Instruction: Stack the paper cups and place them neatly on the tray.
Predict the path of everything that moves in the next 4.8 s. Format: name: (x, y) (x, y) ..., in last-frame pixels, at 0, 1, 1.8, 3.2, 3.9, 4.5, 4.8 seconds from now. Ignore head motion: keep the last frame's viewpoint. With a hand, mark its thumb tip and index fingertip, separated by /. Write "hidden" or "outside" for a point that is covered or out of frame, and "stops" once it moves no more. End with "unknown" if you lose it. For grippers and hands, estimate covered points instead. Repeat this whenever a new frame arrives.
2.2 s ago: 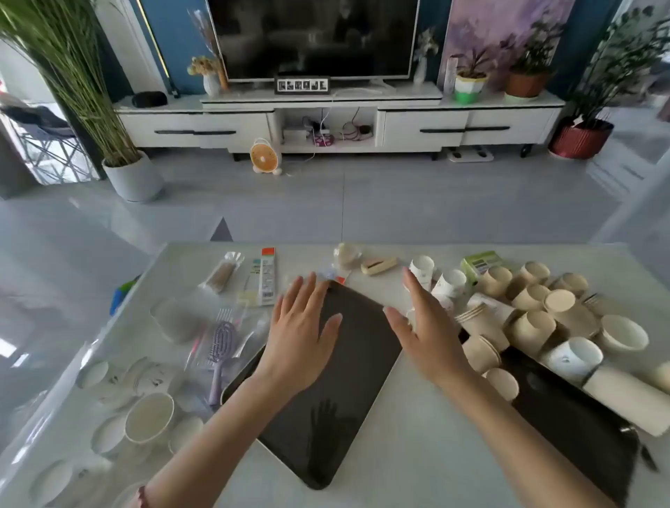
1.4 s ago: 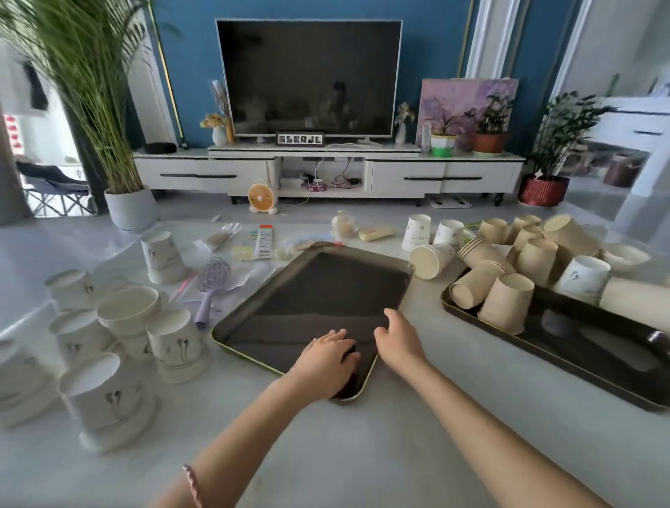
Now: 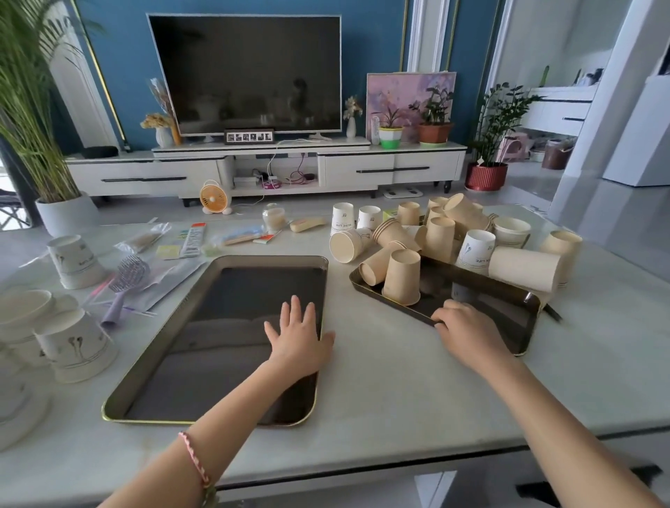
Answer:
large black tray with gold rim: (228, 333) (221, 338) (231, 314) stops
small black tray with gold rim: (455, 299) (386, 327) (376, 335) stops
beige paper roll: (523, 269) (523, 269) (478, 327) (486, 282) stops
brown paper cup stack: (402, 277) (402, 277) (402, 277) (356, 262) (399, 240) (424, 268) (443, 257)
brown paper cup stack: (379, 265) (379, 265) (379, 265) hidden (363, 249) hidden hidden
brown paper cup stack: (395, 237) (395, 237) (395, 237) (395, 237) (395, 237) (395, 237) (392, 266)
left hand: (331, 328)/(312, 298) (308, 313)/(312, 311) (399, 308)/(398, 287) (328, 264)/(327, 278) (368, 264)/(364, 229) (406, 250)/(396, 239) (407, 251)/(394, 224)
right hand: (438, 317)/(435, 318) (324, 321)/(325, 333) (465, 345)/(480, 301) (348, 256)/(376, 240) (405, 223)/(419, 217) (427, 247)/(429, 266) (452, 241)/(469, 268)

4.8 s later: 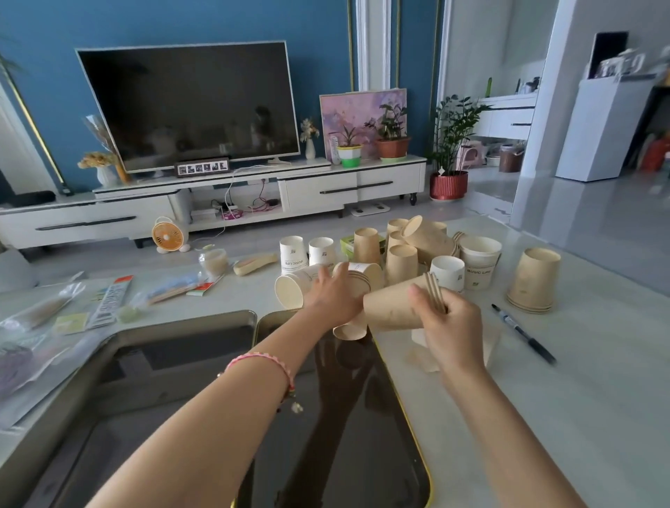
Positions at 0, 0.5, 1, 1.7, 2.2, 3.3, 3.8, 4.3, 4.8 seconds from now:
brown paper cup stack: (403, 304) (385, 292) (383, 316) (472, 276) (417, 281) (270, 300) (269, 295) stops
brown paper cup stack: (402, 263) (402, 263) (402, 263) (402, 275) (338, 266) hidden hidden hidden hidden
brown paper cup stack: (427, 237) (427, 237) (427, 237) (427, 237) (427, 237) (427, 237) (427, 237) (411, 273) (449, 258)
left hand: (363, 293)/(345, 261) (349, 333)/(336, 268) (373, 321)/(365, 284) (409, 264)/(391, 246) (335, 250)/(322, 255) (294, 310)/(250, 286) (381, 304)/(377, 276) (412, 287)/(394, 274) (423, 251)/(418, 249)
right hand: (412, 283)/(435, 319) (398, 270)/(392, 285) (371, 311)/(374, 313) (482, 262)/(485, 265) (434, 269)/(431, 265) (369, 310)/(362, 304) (449, 278)/(437, 267) (445, 276)/(435, 267) (457, 236)/(465, 257)

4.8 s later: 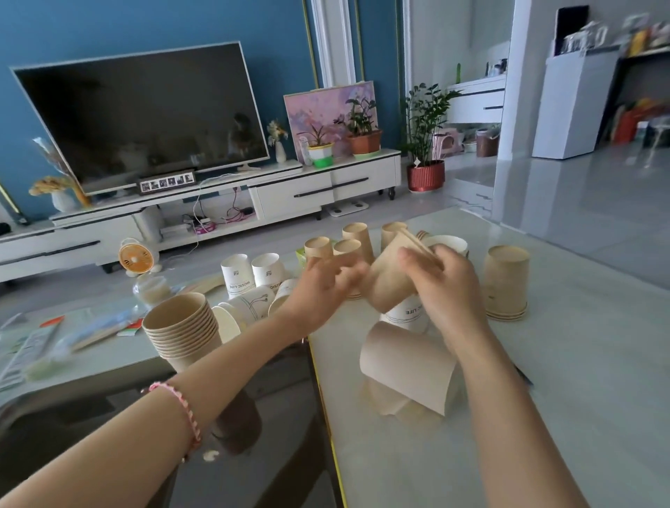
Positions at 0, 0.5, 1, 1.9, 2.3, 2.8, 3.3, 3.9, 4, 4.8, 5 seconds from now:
brown paper cup stack: (185, 333) (185, 333) (185, 333) (185, 342) (189, 344) (193, 347) stops
brown paper cup stack: (396, 272) (434, 257) (356, 253) (233, 346) (242, 340) (242, 340) (242, 340) (242, 340) (242, 340) (242, 340) (215, 357)
brown paper cup stack: (348, 255) (358, 275) (291, 281) hidden hidden hidden hidden hidden hidden hidden hidden
brown paper cup stack: (318, 249) (318, 249) (318, 249) (318, 249) (318, 249) (318, 249) (332, 263) (323, 198) (310, 197) (216, 374) hidden
brown paper cup stack: (406, 257) (406, 257) (406, 257) (406, 257) (406, 257) (404, 257) (382, 231) (399, 220) (388, 227) (242, 331) (285, 330)
left hand: (367, 266)/(365, 262) (360, 268)/(353, 267) (266, 277)/(270, 282) (156, 352)/(161, 303) (200, 315)/(204, 288) (319, 239)/(314, 218) (337, 257)/(321, 236) (305, 172)/(291, 172) (296, 167)/(281, 176) (204, 340)/(240, 345) (167, 372)/(185, 357)
right hand: (402, 245)/(413, 270) (444, 238)/(461, 268) (377, 234)/(364, 244) (229, 347)/(240, 321) (263, 297)/(279, 262) (398, 258)/(402, 239) (377, 226)/(381, 200) (379, 198)/(393, 178) (360, 207)/(375, 185) (174, 355)/(218, 284) (246, 330)/(280, 272)

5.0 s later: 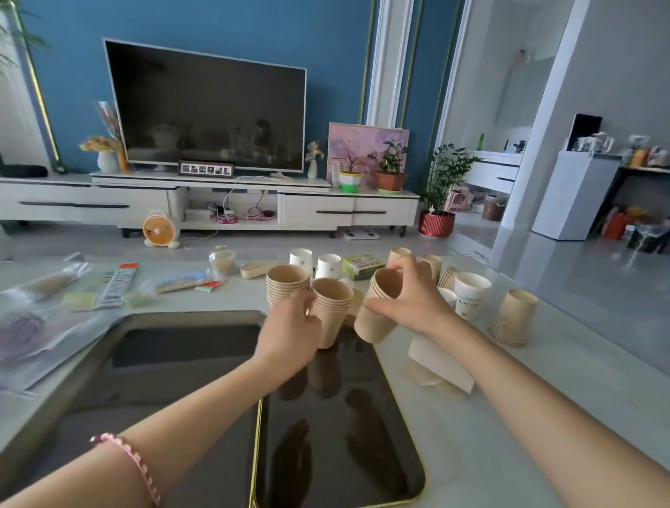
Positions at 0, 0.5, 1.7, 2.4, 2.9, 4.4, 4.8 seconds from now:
brown paper cup stack: (329, 312) (318, 306) (318, 306) (318, 306) (327, 308) (333, 292) (333, 292)
brown paper cup stack: (379, 306) (352, 312) (371, 308) (292, 336) (296, 344) (280, 327) (280, 327)
brown paper cup stack: (514, 317) (514, 317) (514, 317) (514, 317) (514, 317) (407, 238) (415, 250)
left hand: (311, 311)/(320, 305) (297, 293)/(296, 272) (293, 333)/(263, 296) (278, 300)/(283, 257) (305, 303)/(303, 281) (428, 239)/(391, 217) (428, 259)/(407, 222)
right hand: (361, 298)/(383, 266) (337, 307)/(353, 281) (377, 293)/(368, 288) (282, 326)/(280, 325) (332, 305)/(325, 282) (465, 246)/(465, 242) (435, 288)/(441, 280)

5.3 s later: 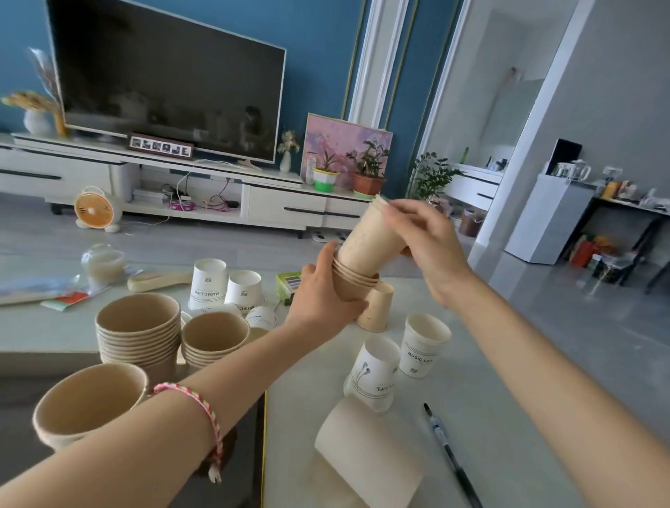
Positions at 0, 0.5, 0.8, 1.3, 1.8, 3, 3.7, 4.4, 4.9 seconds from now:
brown paper cup stack: (91, 406) (91, 406) (91, 406) (91, 406) (91, 406) (112, 417) (107, 430) (94, 475) (93, 466)
brown paper cup stack: (351, 285) (325, 287) (331, 295) (328, 292) (319, 303) (185, 440) (86, 314) (88, 407) (86, 404)
brown paper cup stack: (376, 307) (376, 307) (374, 306) (360, 237) (357, 263) hidden hidden hidden hidden
left hand: (365, 300)/(339, 236) (338, 309)/(311, 248) (340, 316)/(318, 257) (339, 314)/(312, 250) (325, 337)/(319, 245) (94, 429)/(94, 445) (96, 459)/(52, 346) (77, 468)/(53, 328) (298, 402)/(305, 345)
right hand: (382, 205)/(382, 204) (381, 255)/(388, 250) (364, 306)/(371, 273) (366, 220)/(371, 232) (342, 254)/(342, 201) (157, 445)/(203, 401) (34, 328)/(120, 274) (16, 437)/(67, 375) (352, 320)/(351, 304)

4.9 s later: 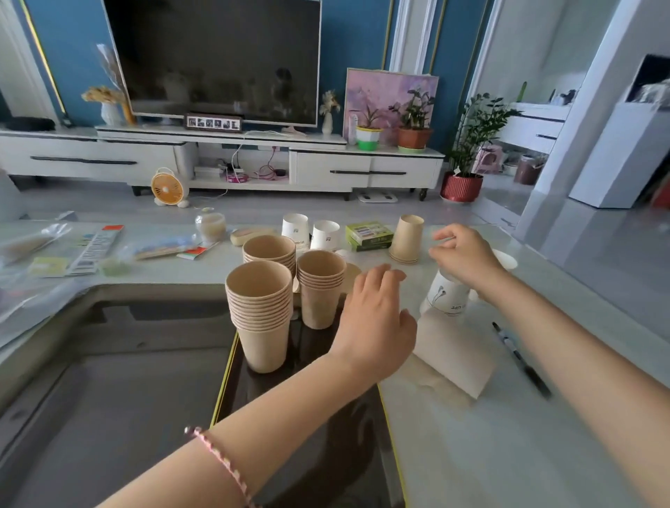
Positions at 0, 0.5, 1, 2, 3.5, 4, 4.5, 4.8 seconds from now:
brown paper cup stack: (407, 239) (409, 240) (416, 201) outside (311, 249) (320, 262) stops
white printed paper cup stack: (447, 293) (447, 293) (447, 293) (447, 293) (447, 293) (447, 293) (446, 293) (449, 266)
left hand: (404, 301)/(403, 263) (413, 361)/(410, 344) (401, 307)/(400, 286) outside (207, 427)/(224, 391) (214, 425)/(228, 382) (271, 399)/(292, 391) (371, 401)/(388, 393)
right hand: (433, 249)/(429, 237) (406, 233)/(413, 204) (419, 200)/(437, 180) outside (303, 254)/(330, 232) (388, 263)/(397, 231) (442, 285)/(451, 272) (449, 264)/(473, 235)

